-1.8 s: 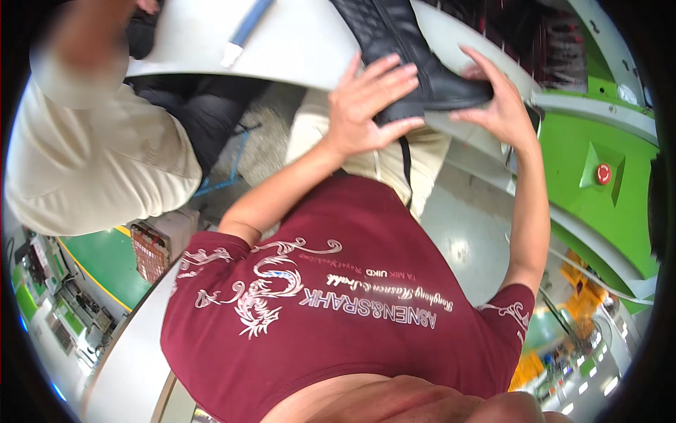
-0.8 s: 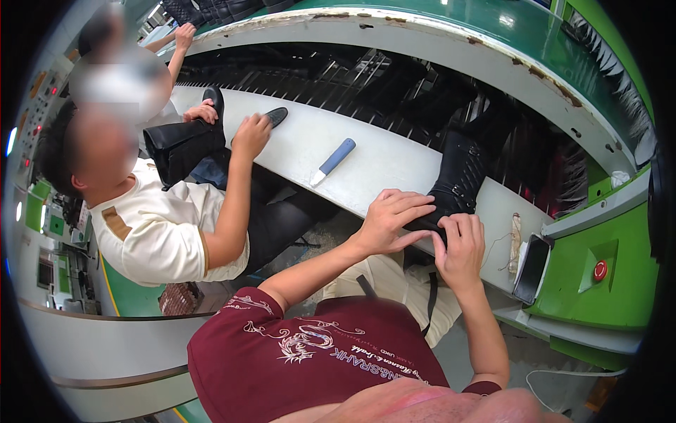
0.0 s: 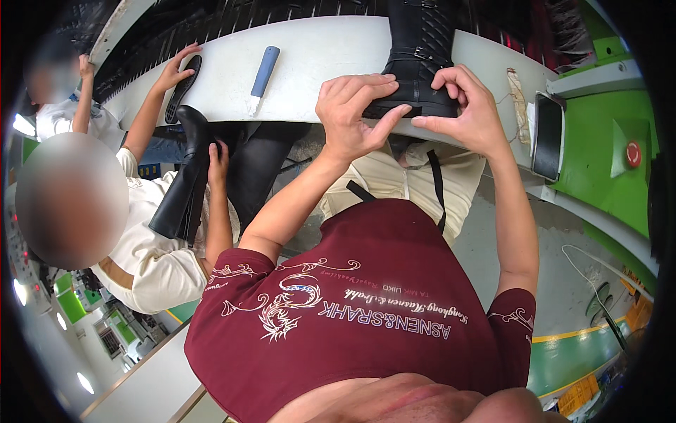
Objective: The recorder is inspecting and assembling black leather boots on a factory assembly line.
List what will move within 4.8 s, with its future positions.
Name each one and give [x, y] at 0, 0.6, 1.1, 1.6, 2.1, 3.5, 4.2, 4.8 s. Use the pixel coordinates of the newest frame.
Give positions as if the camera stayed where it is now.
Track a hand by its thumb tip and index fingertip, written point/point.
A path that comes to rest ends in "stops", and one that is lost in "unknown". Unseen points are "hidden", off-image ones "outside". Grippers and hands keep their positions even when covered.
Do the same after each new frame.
black quilted leather boot: [420, 55] [443, 41] [294, 46] [313, 88] [327, 56] hidden hidden hidden
left hand: [403, 109]/[393, 91] [394, 127]/[384, 108] [353, 90]/[311, 67] [288, 63]/[259, 33] [309, 65]/[275, 52] unknown
right hand: [421, 125]/[438, 86] [452, 70]/[449, 52] [397, 86]/[394, 59] [291, 4]/[307, 34] [375, 91]/[379, 94] [435, 84]/[439, 86] [439, 81]/[443, 84] unknown

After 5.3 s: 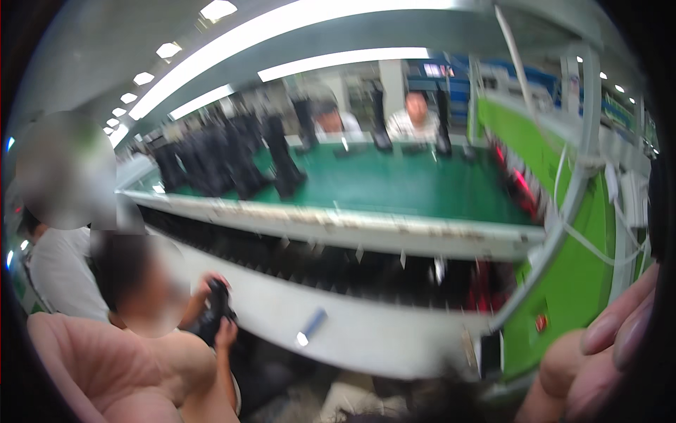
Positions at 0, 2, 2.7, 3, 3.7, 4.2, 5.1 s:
black quilted buckled boot: hidden [336, 256] [340, 298] [345, 336] [422, 361] [431, 330] [455, 340]
black rubber boot sole: hidden hidden [444, 249] [425, 311] [393, 349] stops
left hand: [121, 218]/[143, 131] [341, 272]/[317, 263] [327, 283]/[326, 288] [351, 327]/[341, 321] [430, 309]/[417, 285] [442, 263]/[436, 260] [441, 267]/[441, 272]

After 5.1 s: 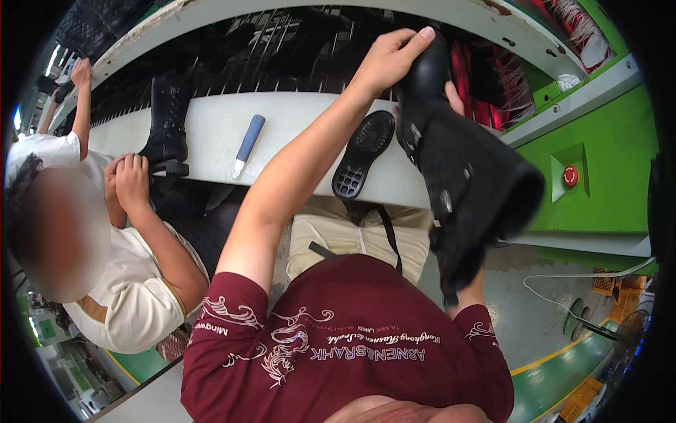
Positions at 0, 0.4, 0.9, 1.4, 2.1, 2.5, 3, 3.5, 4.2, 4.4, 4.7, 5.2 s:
black quilted buckled boot: [456, 159] [449, 248] [411, 232] [400, 236] [400, 239] [404, 245] [396, 253] [396, 257] [409, 250] [409, 248] [415, 243] [415, 244]
black rubber boot sole: [363, 154] [368, 156] [374, 138] [379, 109] [384, 114] [388, 121] [378, 133] [342, 155] [379, 177] stops
left hand: [443, 41]/[436, 51] [395, 124]/[385, 104] [393, 109]/[395, 92] [397, 131]/[403, 96] [408, 141]/[411, 103] [414, 156]/[414, 112] [401, 168]/[399, 123] [364, 186]/[344, 144] [361, 202]/[360, 174] [362, 201]/[360, 175] [364, 207]/[362, 174] [366, 221]/[359, 177]
right hand: [456, 86]/[415, 92] [458, 177]/[419, 175] [437, 171]/[398, 154] [414, 176]/[388, 156] [413, 176]/[389, 154] [416, 181]/[394, 163] [408, 191]/[390, 164] [402, 218]/[413, 196] [417, 213]/[409, 199] [419, 210]/[411, 198] [426, 205]/[424, 190] [422, 206]/[409, 190]

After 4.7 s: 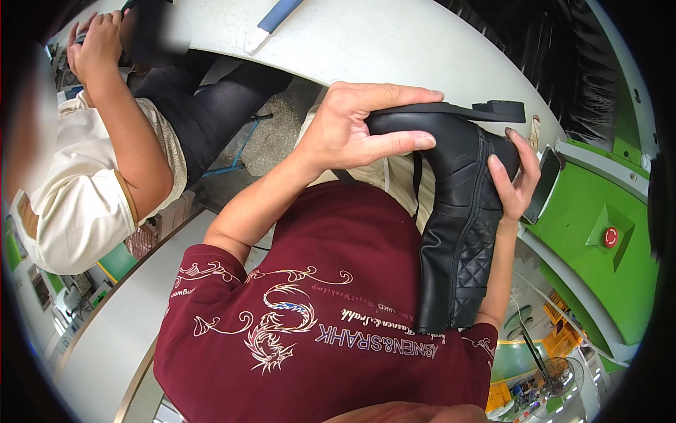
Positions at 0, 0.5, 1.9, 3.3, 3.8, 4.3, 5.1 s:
black quilted buckled boot: [463, 206] [468, 212] [474, 76] [541, 45] [449, 2] [488, 23] [485, 52]
black rubber boot sole: [454, 110] [453, 107] [425, 127] [516, 156] [553, 96] [542, 99] [537, 126]
left hand: [421, 140]/[432, 95] [419, 159]/[428, 99] [414, 141]/[425, 104] [482, 154]/[570, 100] [483, 66]/outside [498, 82]/[498, 5] [476, 124]/[491, 54]
right hand: [480, 161]/[493, 148] [485, 167]/[486, 144] [434, 137]/[454, 119] [546, 104]/[575, 67] [582, 131]/[558, 67] [577, 111]/[541, 55] [566, 125]/[551, 94]

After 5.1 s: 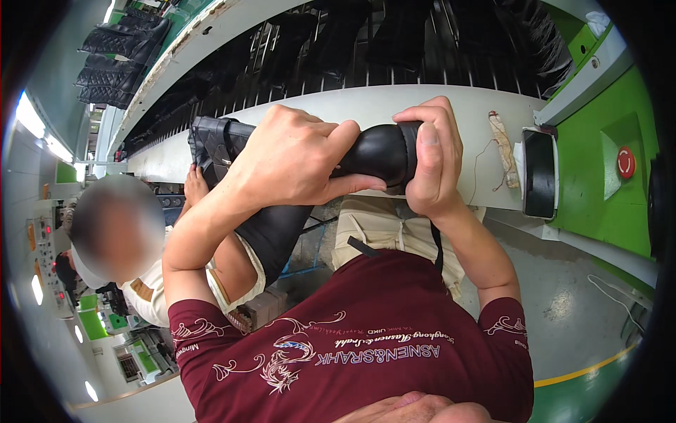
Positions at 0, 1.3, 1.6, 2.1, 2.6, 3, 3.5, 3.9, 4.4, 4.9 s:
black quilted buckled boot: [317, 153] [364, 158] [363, 156] [365, 150] [380, 153] [385, 154] [383, 148] [387, 140] [276, 127] [111, 109]
black rubber boot sole: [410, 153] [386, 201] [384, 201] [394, 194] [373, 195] [378, 192] [376, 191] [374, 218] [346, 165] [210, 90]
left hand: [365, 187]/[336, 143] [393, 214]/[365, 166] [389, 211]/[364, 168] [389, 203]/[363, 163] [377, 198]/[327, 161] [384, 194]/[366, 167] [385, 190]/[364, 171] [379, 215]/[359, 200] [338, 167]/[313, 152] [155, 98]/[136, 99]
right hand: [426, 131]/[405, 119] [410, 198]/[401, 188] [408, 199]/[402, 185] [415, 199]/[406, 124] [405, 198]/[390, 155] [400, 194]/[394, 181] [392, 200]/[394, 159] [401, 146]/[403, 132] [362, 193]/[374, 144] [417, 162]/[421, 149]

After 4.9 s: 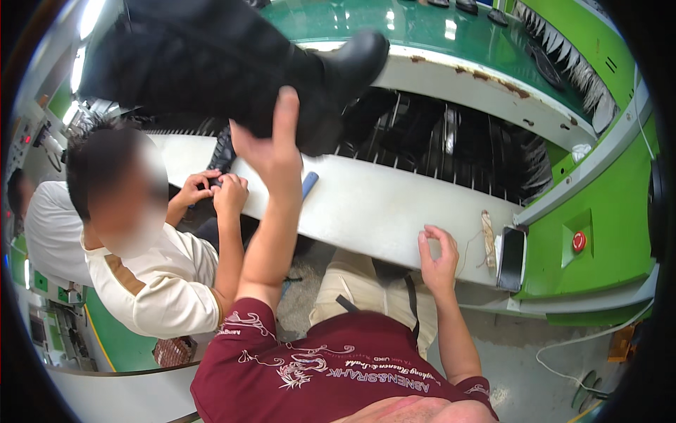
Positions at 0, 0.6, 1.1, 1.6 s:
black quilted buckled boot: [238, 69] outside outside outside
black rubber boot sole: [340, 122] [357, 27] [357, 32] [377, 28]
left hand: [291, 95]/[263, 80] outside outside outside
right hand: [425, 238]/[430, 228] [420, 236]/[425, 229] outside outside

